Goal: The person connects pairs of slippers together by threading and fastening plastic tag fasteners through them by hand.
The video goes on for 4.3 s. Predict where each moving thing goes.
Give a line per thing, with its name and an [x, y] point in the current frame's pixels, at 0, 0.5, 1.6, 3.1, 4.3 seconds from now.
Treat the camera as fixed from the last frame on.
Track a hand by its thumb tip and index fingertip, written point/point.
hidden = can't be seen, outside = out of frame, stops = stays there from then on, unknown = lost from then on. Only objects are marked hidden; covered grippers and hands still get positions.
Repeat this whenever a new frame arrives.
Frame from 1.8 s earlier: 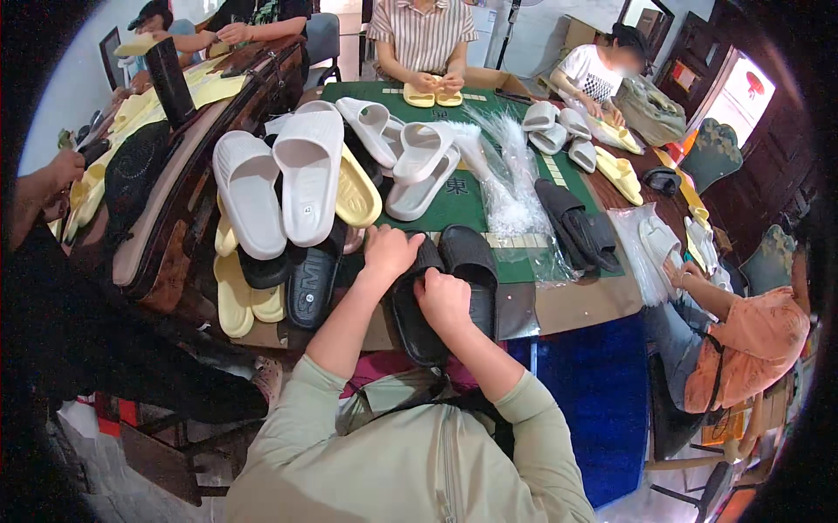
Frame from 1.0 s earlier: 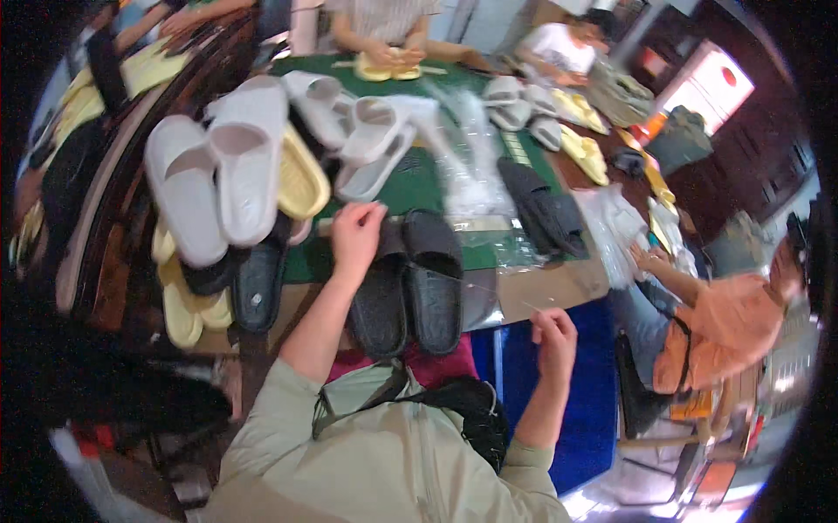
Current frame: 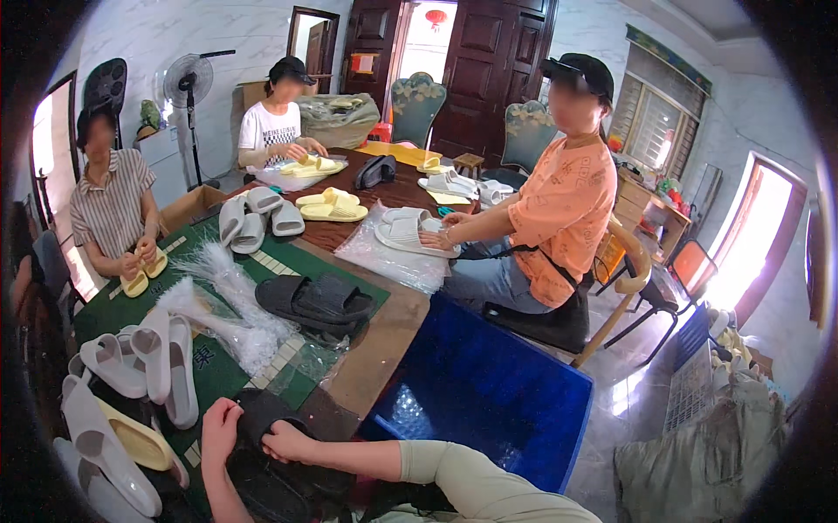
thin clear plastic tag fastener: hidden hidden [250, 403] [218, 396] [219, 397]
left hand: [237, 410]/[235, 412] [241, 413]/[241, 415] [233, 389]/[233, 387] [202, 395]/[205, 389] [215, 401]/[215, 396]
right hand: [259, 437]/[266, 449] [262, 442]/[265, 451] [294, 449]/[284, 426] [224, 397]/[222, 391] [226, 399]/[231, 398]

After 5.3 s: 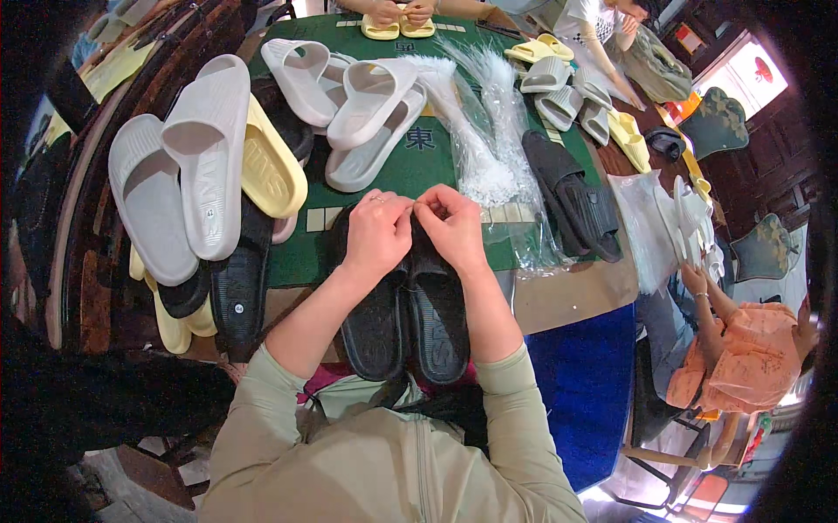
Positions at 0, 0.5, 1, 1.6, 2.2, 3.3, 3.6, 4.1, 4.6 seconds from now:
black slide slipper: [373, 303] [373, 303] [373, 303] [373, 303] [373, 303] [373, 303] [373, 303] [361, 275] [316, 274]
black slide slipper: [437, 303] [437, 303] [437, 303] [437, 303] [437, 303] [437, 303] [437, 303] [434, 297] [411, 324]
thin clear plastic tag fastener: [414, 203] [413, 197] [413, 203] [406, 197] [402, 204] [413, 201] [414, 195] [446, 183] [450, 194]
left hand: [407, 208]/[409, 205] [404, 203]/[405, 202] [403, 208]/[407, 203] [396, 200]/[397, 197] [394, 206]/[396, 203] [403, 203]/[405, 199] [403, 202]/[402, 192] [429, 308]/[396, 246] [371, 318]/[366, 268]
right hand: [421, 205]/[423, 205] [421, 204]/[422, 205] [420, 205]/[421, 207] [410, 198]/[413, 201] [407, 207]/[413, 209] [420, 204]/[422, 207] [424, 200]/[426, 202] [456, 184]/[452, 189] [482, 174]/[473, 176]

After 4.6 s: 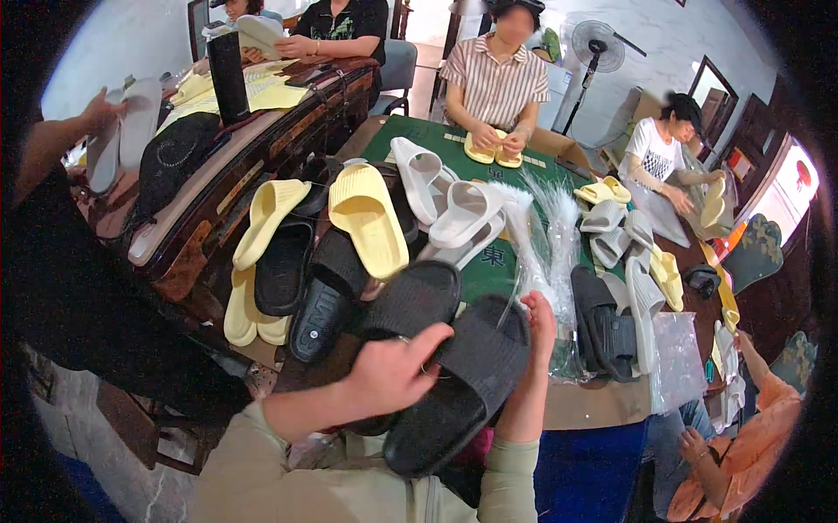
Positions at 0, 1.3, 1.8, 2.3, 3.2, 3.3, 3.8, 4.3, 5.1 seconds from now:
black slide slipper: [399, 327] [293, 197] stops
black slide slipper: [461, 382] [347, 200] stops
black slide slipper: [596, 320] [596, 320] [596, 320] [596, 320] [601, 316] [607, 320] [534, 313] [461, 345] [459, 343]
black slide slipper: [622, 340] [622, 340] [622, 340] [622, 340] [621, 313] [622, 319] [549, 354] [471, 381] [500, 389]
left hand: [432, 371]/[443, 332] [483, 384]/[515, 378] [285, 458]/[303, 467] outside/[548, 515] [449, 334]/[457, 334] [449, 334]/[457, 334] [448, 315]/[449, 288] [464, 352]/[460, 305] [460, 344]/[457, 304]
right hand: [539, 292]/[531, 293] [492, 300]/[489, 302] [490, 297]/[487, 300] [483, 296]/[480, 297] [597, 334]/[610, 328] [601, 339]/[613, 335] [513, 383]/[527, 379] [441, 384]/[452, 369] [498, 430]/[508, 415]

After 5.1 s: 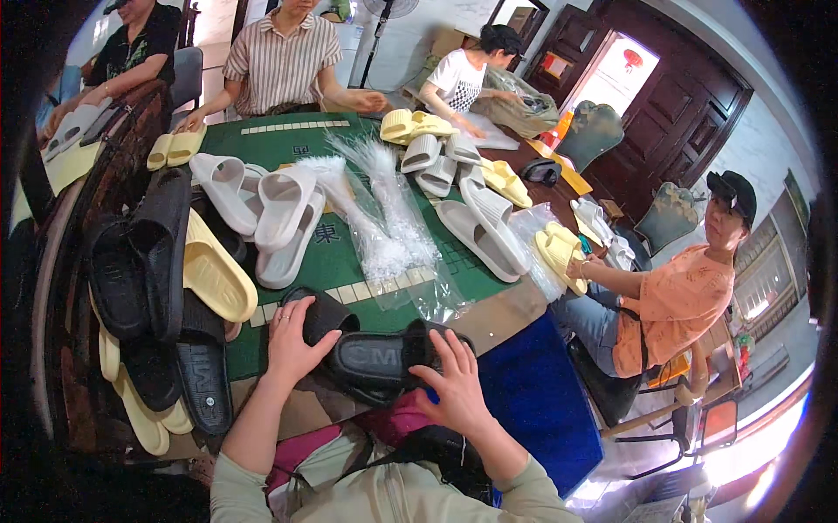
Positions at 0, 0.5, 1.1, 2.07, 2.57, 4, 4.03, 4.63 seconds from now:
black slide slipper: [334, 333] [323, 357] [290, 365] [311, 351] [325, 360] stops
black slide slipper: [397, 356] [445, 382] [346, 337] [366, 323] stops
thin clear plastic tag fastener: hidden hidden hidden [409, 276] [418, 279] hidden hidden [327, 333]
left hand: [335, 334]/[311, 299] [314, 342]/[321, 302] [310, 336]/[294, 293] [322, 326]/[297, 294] [321, 328]/[298, 295] [320, 331]/[304, 291] [322, 334]/[306, 291] [318, 332]/[320, 329]
right hand: [419, 391]/[418, 374] [468, 377]/[464, 374] [366, 329]/[366, 329] [414, 281]/[416, 280] [426, 275]/[426, 272] [602, 389]/[581, 385] [573, 379]/[553, 373] [333, 338]/[334, 332]

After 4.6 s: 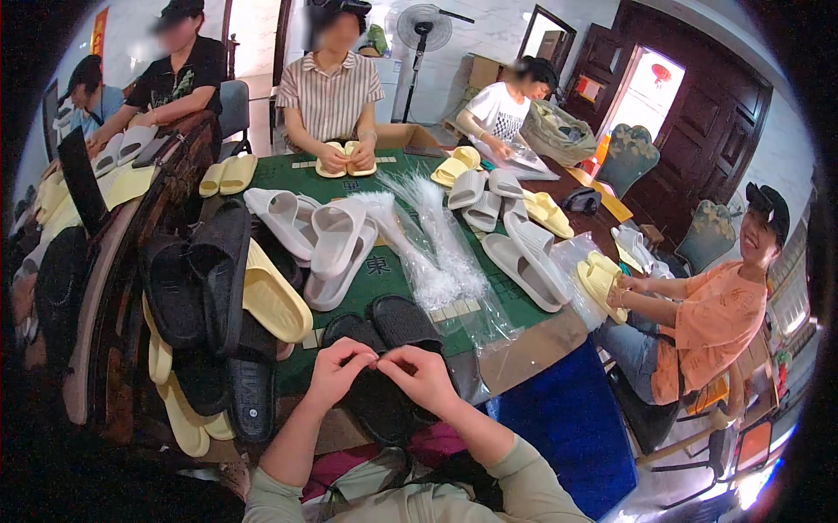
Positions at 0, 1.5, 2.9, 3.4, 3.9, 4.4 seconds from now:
black slide slipper: [412, 337] [412, 337] [427, 349] [420, 354] [422, 364] [425, 383]
thin clear plastic tag fastener: [377, 360] hidden hidden [409, 372] [408, 374] [403, 339]
left hand: [368, 358]/[370, 356] [337, 333]/[336, 324] [401, 308]/[396, 309] [416, 317]/[412, 317] [407, 328]/[412, 324] [392, 304]/[392, 300]
right hand: [383, 364]/[384, 359] [400, 409]/[402, 409] [426, 355]/[432, 357] [417, 357]/[420, 361] [418, 366]/[418, 368] [436, 379]/[437, 370]

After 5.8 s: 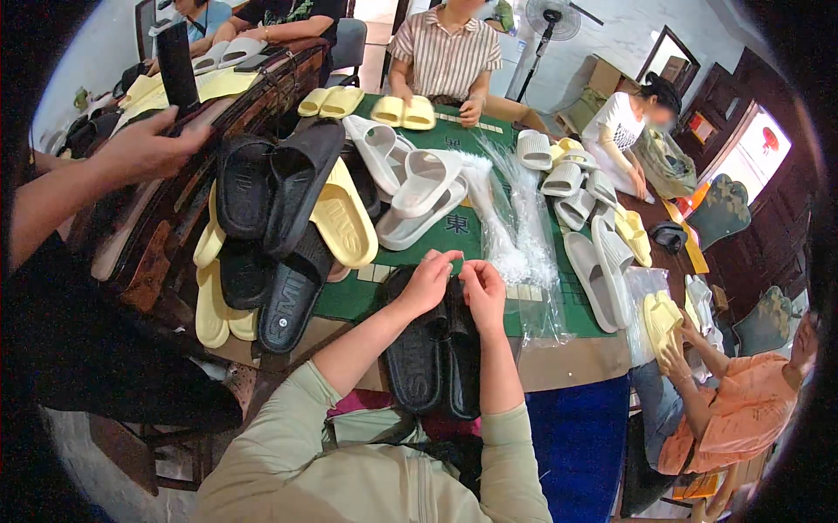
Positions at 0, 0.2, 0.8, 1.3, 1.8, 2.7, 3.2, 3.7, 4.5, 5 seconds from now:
left hand: [447, 266]/[460, 254] [448, 272]/[460, 259] [453, 267]/[454, 265] [446, 255]/[449, 255] [450, 260]/[452, 261] stops

